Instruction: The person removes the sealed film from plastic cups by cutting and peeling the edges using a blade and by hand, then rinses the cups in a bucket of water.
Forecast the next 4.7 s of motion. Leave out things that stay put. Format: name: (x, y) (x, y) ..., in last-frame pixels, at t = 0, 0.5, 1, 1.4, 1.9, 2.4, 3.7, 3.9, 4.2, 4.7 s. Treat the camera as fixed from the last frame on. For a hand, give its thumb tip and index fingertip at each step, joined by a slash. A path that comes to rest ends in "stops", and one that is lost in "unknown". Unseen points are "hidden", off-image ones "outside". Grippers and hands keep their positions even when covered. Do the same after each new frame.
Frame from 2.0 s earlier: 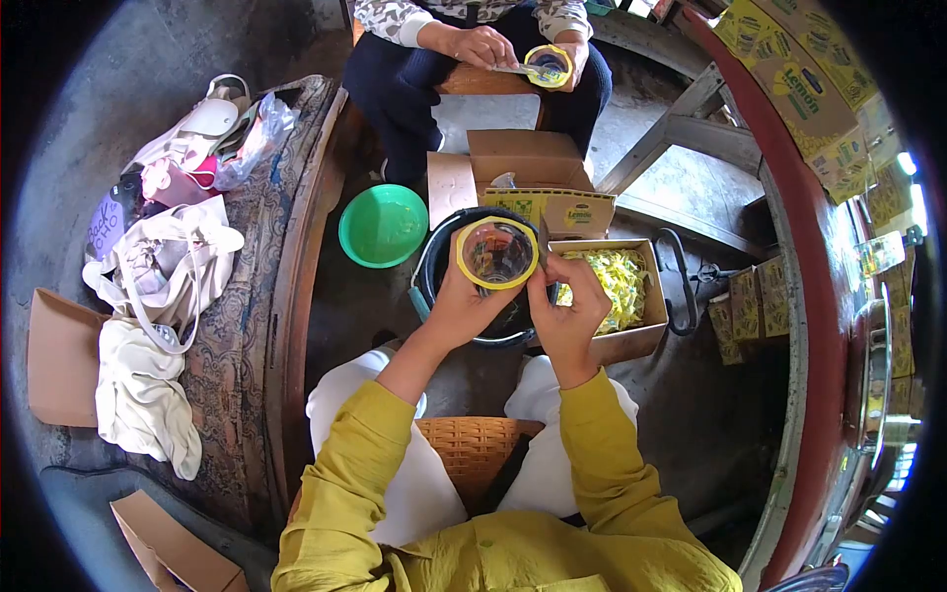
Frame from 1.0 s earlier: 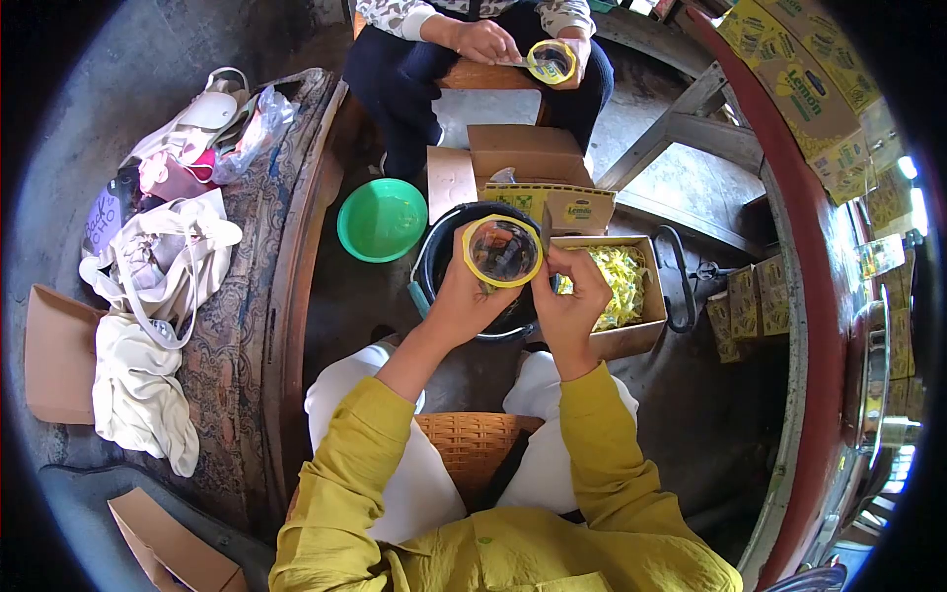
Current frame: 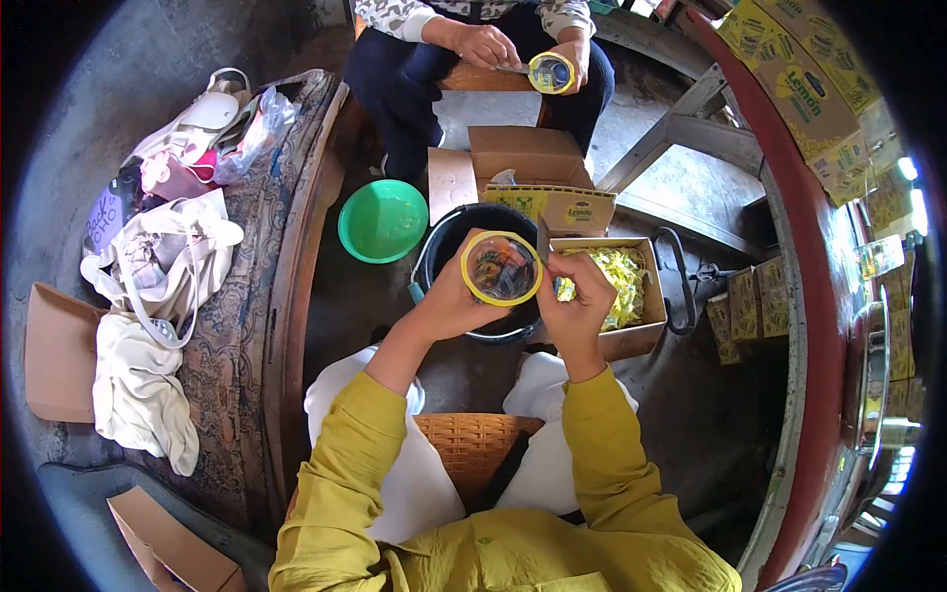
clear plastic cup with yellow rim: (502, 268) (499, 271) (498, 248) (497, 248) (504, 260) (501, 258) (508, 260) (510, 260) (509, 253) (498, 250)
left hand: (514, 307)/(512, 245) (517, 315)/(510, 254) (526, 285)/(502, 222) (524, 281)/(501, 223) (521, 298)/(512, 235) (519, 295)/(509, 233) (523, 298)/(518, 240) (528, 298)/(522, 242) (534, 289)/(513, 224) (525, 285)/(502, 225)

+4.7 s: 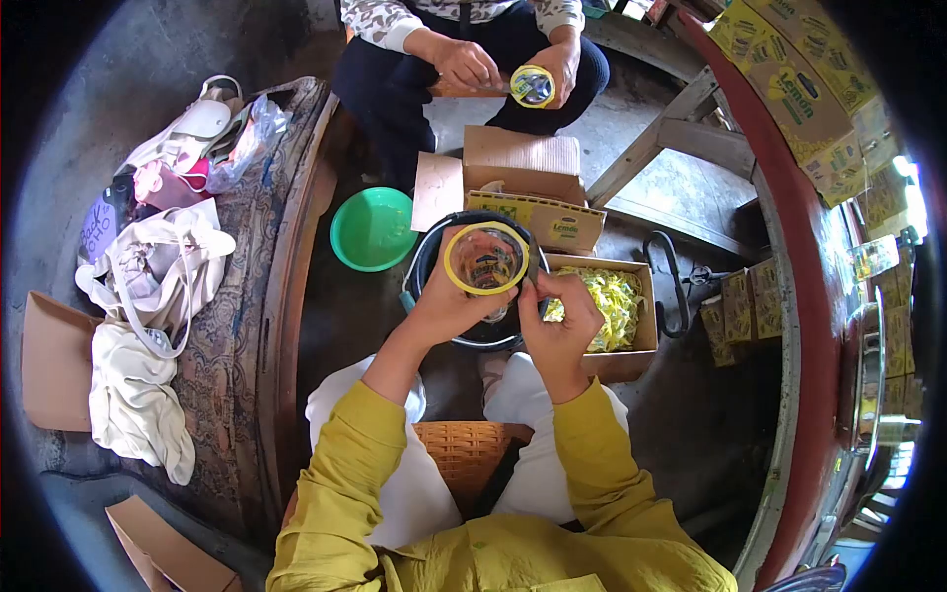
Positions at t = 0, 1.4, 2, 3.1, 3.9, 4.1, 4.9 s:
clear plastic cup with yellow rim: (487, 260) (496, 279) (492, 268) (496, 264) (494, 267) (494, 269) (496, 282)
left hand: (514, 296)/(490, 236) (514, 318)/(505, 257) (511, 302)/(491, 240) (516, 296)/(497, 240) (510, 299)/(500, 244) (509, 304)/(504, 248) (504, 322)/(512, 262)

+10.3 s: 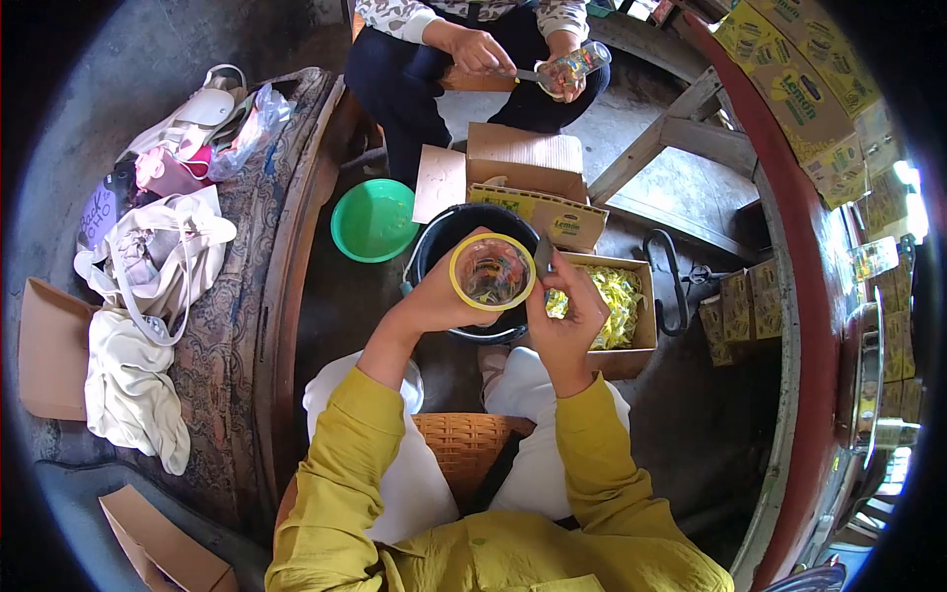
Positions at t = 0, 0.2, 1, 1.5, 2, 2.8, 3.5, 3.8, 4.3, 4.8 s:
clear plastic cup with yellow rim: (493, 272) (490, 272) (489, 273) (491, 277) (495, 280) (492, 268) (581, 248) (581, 246) (542, 224) (494, 230)
small metal blade: (543, 256) (541, 255) (539, 258) (540, 259) (542, 261) (571, 252) (603, 305) (604, 284) (635, 114) (554, 227)
left hand: (503, 318)/(511, 253) (504, 316)/(507, 249) (501, 328)/(502, 231) (500, 322)/(510, 263) (499, 322)/(508, 259) (502, 304)/(504, 244) (589, 263)/(582, 220) (585, 253)/(579, 219) (551, 226)/(541, 191) (515, 249)/(488, 200)
right hand: (536, 279)/(550, 248) (533, 281)/(547, 252) (529, 282)/(536, 264) (533, 283)/(539, 263) (533, 280)/(542, 263) (553, 271)/(567, 263) (599, 318)/(607, 306) (604, 286)/(605, 277) (624, 154)/(635, 130) (553, 255)/(563, 233)

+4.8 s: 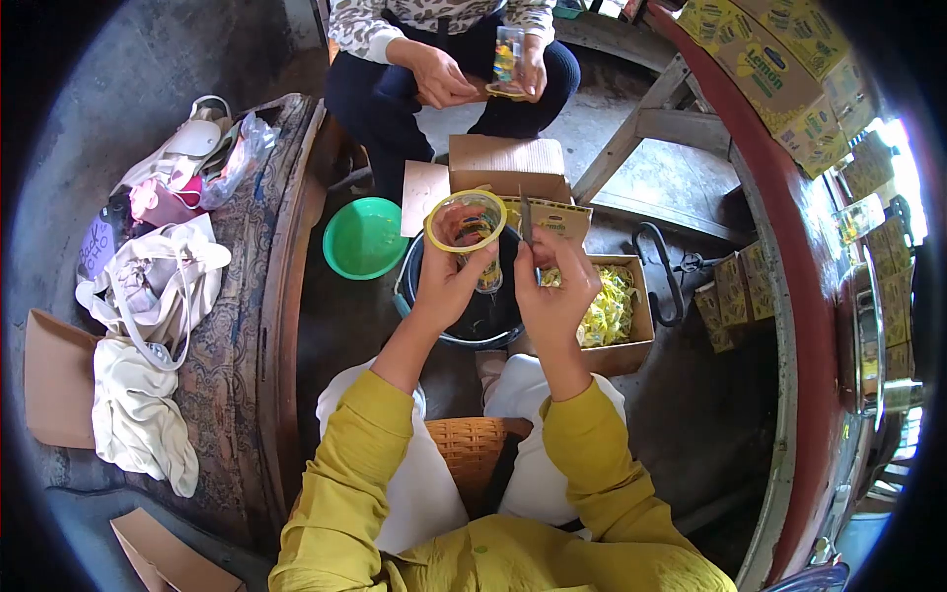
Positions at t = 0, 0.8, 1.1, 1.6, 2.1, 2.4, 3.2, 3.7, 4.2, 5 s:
clear plastic cup with yellow rim: (471, 232) (485, 232) (489, 233) (492, 233) (498, 239) (497, 238) (489, 235) (486, 233) (492, 234) (479, 228)
small metal blade: (525, 222) (530, 223) (532, 224) (538, 224) (542, 221) (544, 218) (531, 226) (532, 226) (536, 229) (585, 251)
left hand: (493, 248)/(462, 205) (508, 258)/(478, 212) (511, 262)/(483, 213) (513, 260)/(488, 215) (517, 263)/(489, 217) (517, 264)/(496, 217) (508, 255)/(486, 209) (507, 259)/(482, 210) (512, 261)/(490, 214) (500, 252)/(477, 207)
right hand: (528, 249)/(534, 227) (528, 250)/(535, 214) (533, 251)/(537, 223) (533, 250)/(541, 221) (537, 250)/(548, 215) (537, 249)/(548, 217) (527, 253)/(538, 221) (527, 252)/(534, 233) (532, 250)/(537, 242) (588, 266)/(590, 243)

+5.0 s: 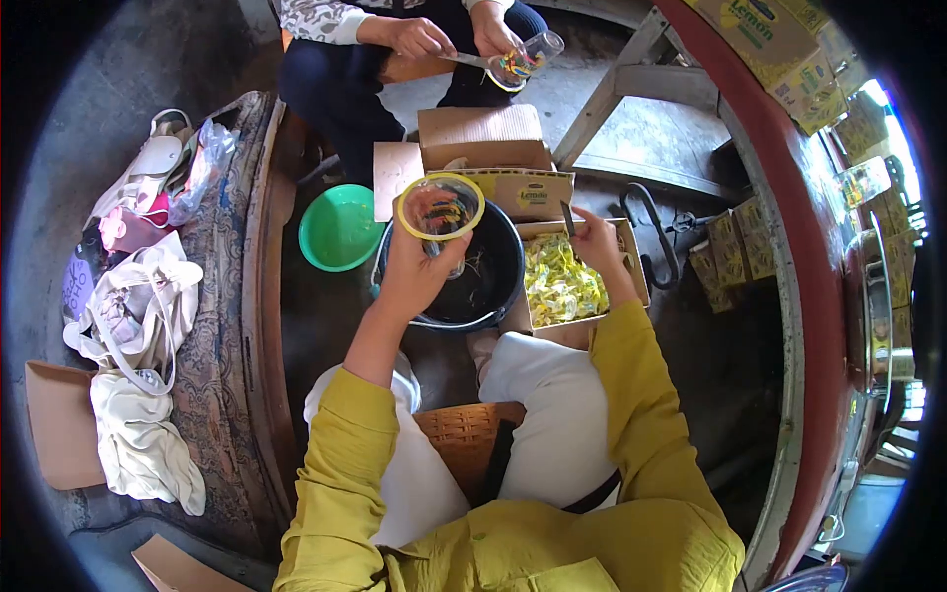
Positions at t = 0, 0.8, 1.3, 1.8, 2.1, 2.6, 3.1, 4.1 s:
clear plastic cup with yellow rim: (441, 213) (448, 224) (458, 223) (480, 247) (464, 252) (454, 234) (426, 228) (416, 227)
small metal blade: (568, 221) (579, 188) (529, 222) (553, 220) (540, 206) (540, 229) hidden hidden
left hand: (467, 237)/(437, 190) (485, 246)/(439, 196) (488, 256)/(449, 192) (513, 296)/(466, 206) (494, 294)/(443, 210) (483, 270)/(430, 197) (470, 244)/(401, 194) (460, 240)/(399, 194)
right hand: (573, 237)/(573, 211) (575, 212)/(580, 194) (527, 250)/(534, 234) (540, 249)/(554, 228) (533, 236)/(552, 207) (566, 249)/(578, 214) (454, 242)/(458, 230) (428, 238)/(432, 227)

